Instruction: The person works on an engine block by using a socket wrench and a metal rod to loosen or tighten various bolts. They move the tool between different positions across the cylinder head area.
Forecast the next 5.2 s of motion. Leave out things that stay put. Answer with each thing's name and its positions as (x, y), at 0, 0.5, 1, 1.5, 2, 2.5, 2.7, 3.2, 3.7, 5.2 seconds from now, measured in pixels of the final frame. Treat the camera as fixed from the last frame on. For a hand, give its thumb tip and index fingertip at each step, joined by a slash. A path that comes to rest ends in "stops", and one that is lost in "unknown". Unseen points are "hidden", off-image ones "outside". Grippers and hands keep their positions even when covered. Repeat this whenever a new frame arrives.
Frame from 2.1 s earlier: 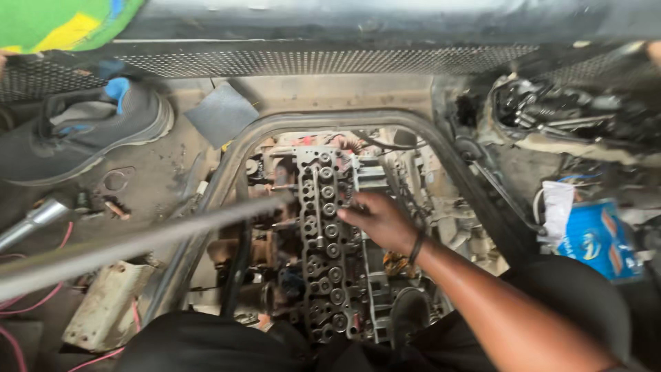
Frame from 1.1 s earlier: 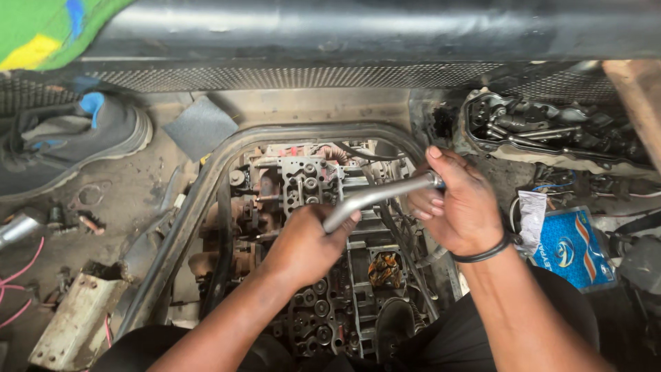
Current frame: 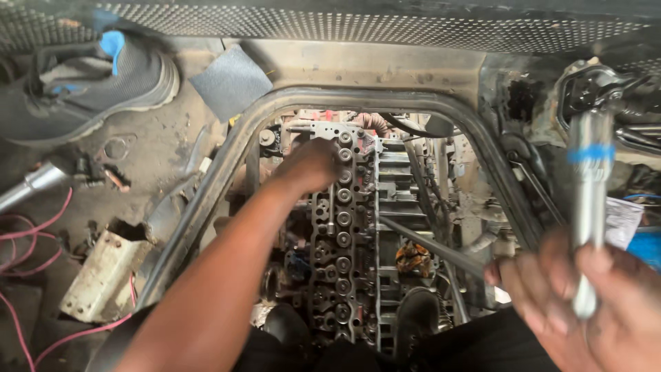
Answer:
L-shaped steel socket wrench handle: (465, 263) (451, 244) (465, 213) (535, 252) (484, 259) (478, 247) (437, 246) (368, 202) (347, 202) (300, 199)
chrome socket with blue band: (592, 145) (495, 163) (455, 169) (521, 195) (461, 210) (445, 205) (396, 211) hidden hidden hidden
straight tubular metal rod: (332, 207) (334, 170) (330, 159) (310, 186) (105, 211) (80, 245) stops
left hand: (342, 176)/(337, 171) (333, 202)/(328, 202) (326, 193)/(320, 195) (268, 193)/(266, 184) (129, 222)/(106, 214) (154, 196)/(123, 184) (312, 223)/(313, 192) (309, 216)/(309, 216) (378, 322)/(344, 305) (307, 191)/(311, 194)
right hand: (568, 235)/(549, 276) (501, 228)/(494, 259) (466, 227)/(469, 251) (517, 254)/(514, 284) (489, 273)/(484, 302) (474, 268)/(465, 293) (442, 283)/(442, 302) (425, 221)/(409, 242) (343, 216)/(348, 224) (344, 249)/(342, 251)

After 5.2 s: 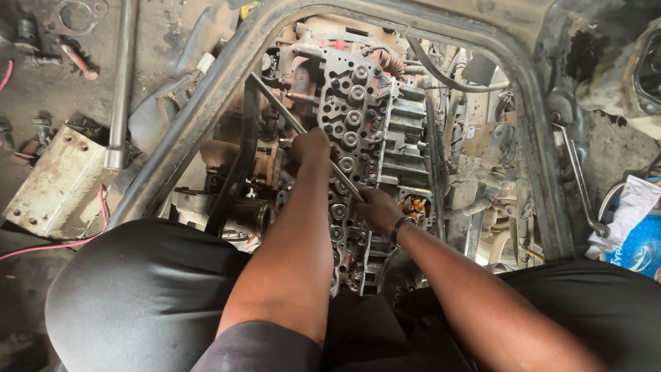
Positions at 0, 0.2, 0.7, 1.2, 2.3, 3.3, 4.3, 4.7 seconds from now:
L-shaped steel socket wrench handle: (315, 147) (315, 150) (310, 151) (338, 120) (353, 133) (366, 157) (363, 156) (368, 161)
straight tubular metal rod: (123, 77) (123, 77) (123, 77) (123, 77) (136, 89) (341, 76) (333, 87) (336, 82)
left hand: (320, 140)/(323, 144) (318, 141)/(321, 150) (306, 134)/(301, 145) (345, 119)/(337, 112) (148, 75)/(126, 51) (345, 107)/(341, 101) (322, 58)/(326, 70) (361, 133)/(360, 128)
right hand: (358, 207)/(354, 209) (354, 206)/(352, 210) (351, 204)/(354, 210) (356, 198)/(356, 196) (363, 195)/(367, 216) (371, 195)/(377, 203) (368, 195)/(376, 205) (367, 194)/(372, 207)

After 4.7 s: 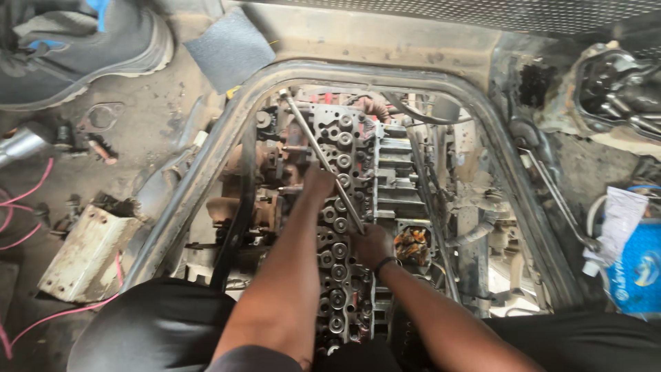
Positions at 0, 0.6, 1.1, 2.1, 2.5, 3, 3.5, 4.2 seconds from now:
L-shaped steel socket wrench handle: (343, 196) (340, 195) (339, 196) (341, 196) (344, 196) (368, 204) (369, 212) (370, 213)
straight tubular metal rod: (306, 129) (304, 128) (303, 130) (306, 127) (312, 123) (364, 130) (366, 132) (365, 125)
left hand: (333, 172)/(333, 167) (327, 171)/(324, 164) (327, 173)/(322, 166) (329, 171)/(323, 163) (337, 167)/(337, 162) (368, 171)/(362, 165) (363, 188)/(364, 174) (366, 184)/(358, 166)
right hand: (346, 228)/(353, 239) (347, 231)/(352, 242) (346, 230)/(351, 240) (345, 230)/(350, 240) (347, 229)/(354, 236) (360, 227)/(363, 235) stops

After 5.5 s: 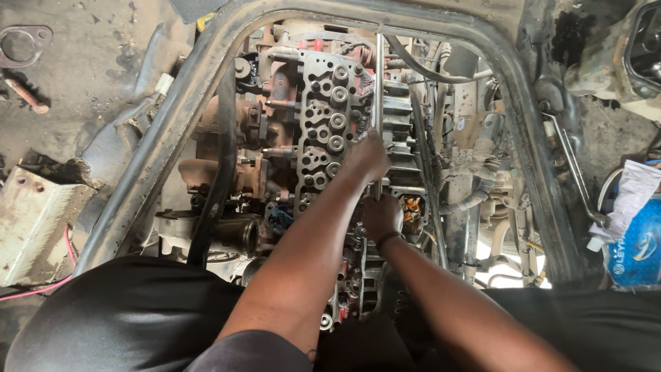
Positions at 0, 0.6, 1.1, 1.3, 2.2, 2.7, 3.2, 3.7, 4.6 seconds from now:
L-shaped steel socket wrench handle: (378, 188) (400, 187) (398, 186) (394, 186) (354, 178) (342, 189) (341, 190) (351, 181) (373, 185)
straight tubular metal rod: (378, 88) (431, 96) (430, 90) (419, 89) (289, 81) (272, 103) (271, 98) (300, 77) (364, 76)
left hand: (375, 158)/(370, 133) (403, 168)/(401, 145) (411, 161)/(407, 149) (406, 154)/(402, 141) (333, 116)/(328, 121) (307, 132)/(303, 135) (317, 134)/(303, 138) (340, 135)/(323, 129) (381, 145)/(348, 115)
right hand: (371, 199)/(371, 208) (378, 206)/(380, 213) (374, 203)/(371, 206) (380, 200)/(376, 203) (361, 210)/(366, 210) (350, 217)/(348, 217) (352, 212)/(353, 211) (353, 207)/(357, 209) (363, 199)/(365, 205)

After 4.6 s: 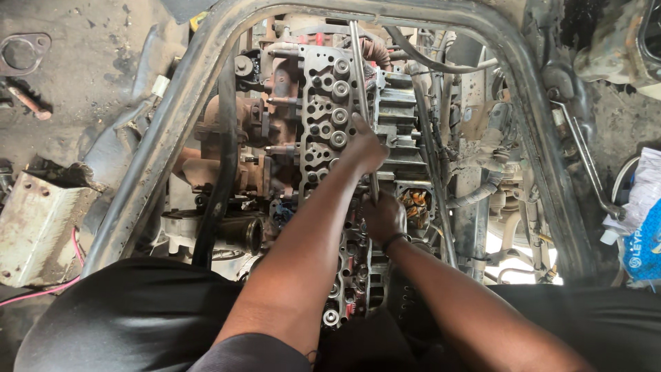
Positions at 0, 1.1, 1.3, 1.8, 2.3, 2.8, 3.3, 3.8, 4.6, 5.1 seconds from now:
L-shaped steel socket wrench handle: (374, 184) (386, 185) (384, 181) (385, 176) (379, 178) (379, 180) (379, 179) (382, 180) (394, 187) (397, 189)
straight tubular metal rod: (360, 74) (389, 78) (385, 77) (382, 76) (374, 76) (375, 78) (378, 77) (383, 79) (415, 86) (426, 89)
left hand: (381, 143)/(346, 114) (381, 145)/(373, 128) (374, 151)/(375, 122) (382, 144)/(373, 140) (374, 149)/(371, 153) (374, 153)/(367, 156) (374, 151)/(371, 155) (379, 153)/(376, 152) (400, 164)/(394, 127) (412, 155)/(401, 137)
right hand: (365, 199)/(367, 205) (373, 193)/(375, 205) (375, 193)/(376, 204) (375, 193)/(376, 203) (370, 194)/(372, 203) (370, 195)/(373, 204) (371, 194)/(373, 202) (372, 194)/(374, 204) (381, 195)/(385, 205) (382, 195)/(383, 207)

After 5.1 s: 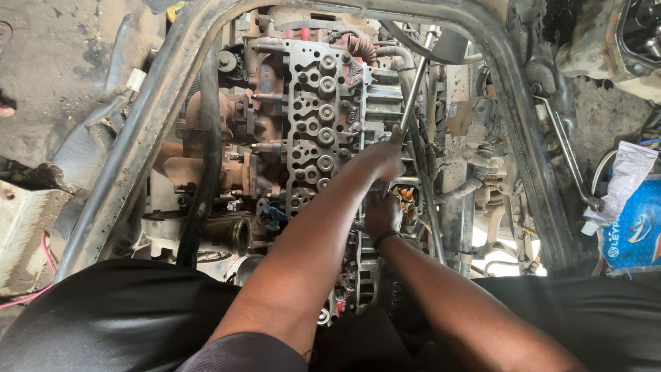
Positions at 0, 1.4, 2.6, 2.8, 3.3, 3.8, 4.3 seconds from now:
L-shaped steel socket wrench handle: (386, 186) (298, 171) (285, 163) (294, 160) (321, 177) (342, 184) (339, 188)
straight tubular metal rod: (415, 85) (257, 68) (258, 75) (275, 65) (345, 79) (392, 93) (367, 98)
left hand: (401, 152)/(390, 133) (287, 100)/(291, 107) (283, 118)/(274, 118) (301, 119)/(284, 116) (339, 146)/(323, 123) (371, 170)/(354, 145) (354, 150)/(348, 151)
right hand: (371, 192)/(373, 204) (291, 189)/(296, 195) (283, 203)/(286, 193) (295, 205)/(300, 198) (310, 211)/(313, 212) (313, 208)/(316, 208) (315, 208)/(307, 214)

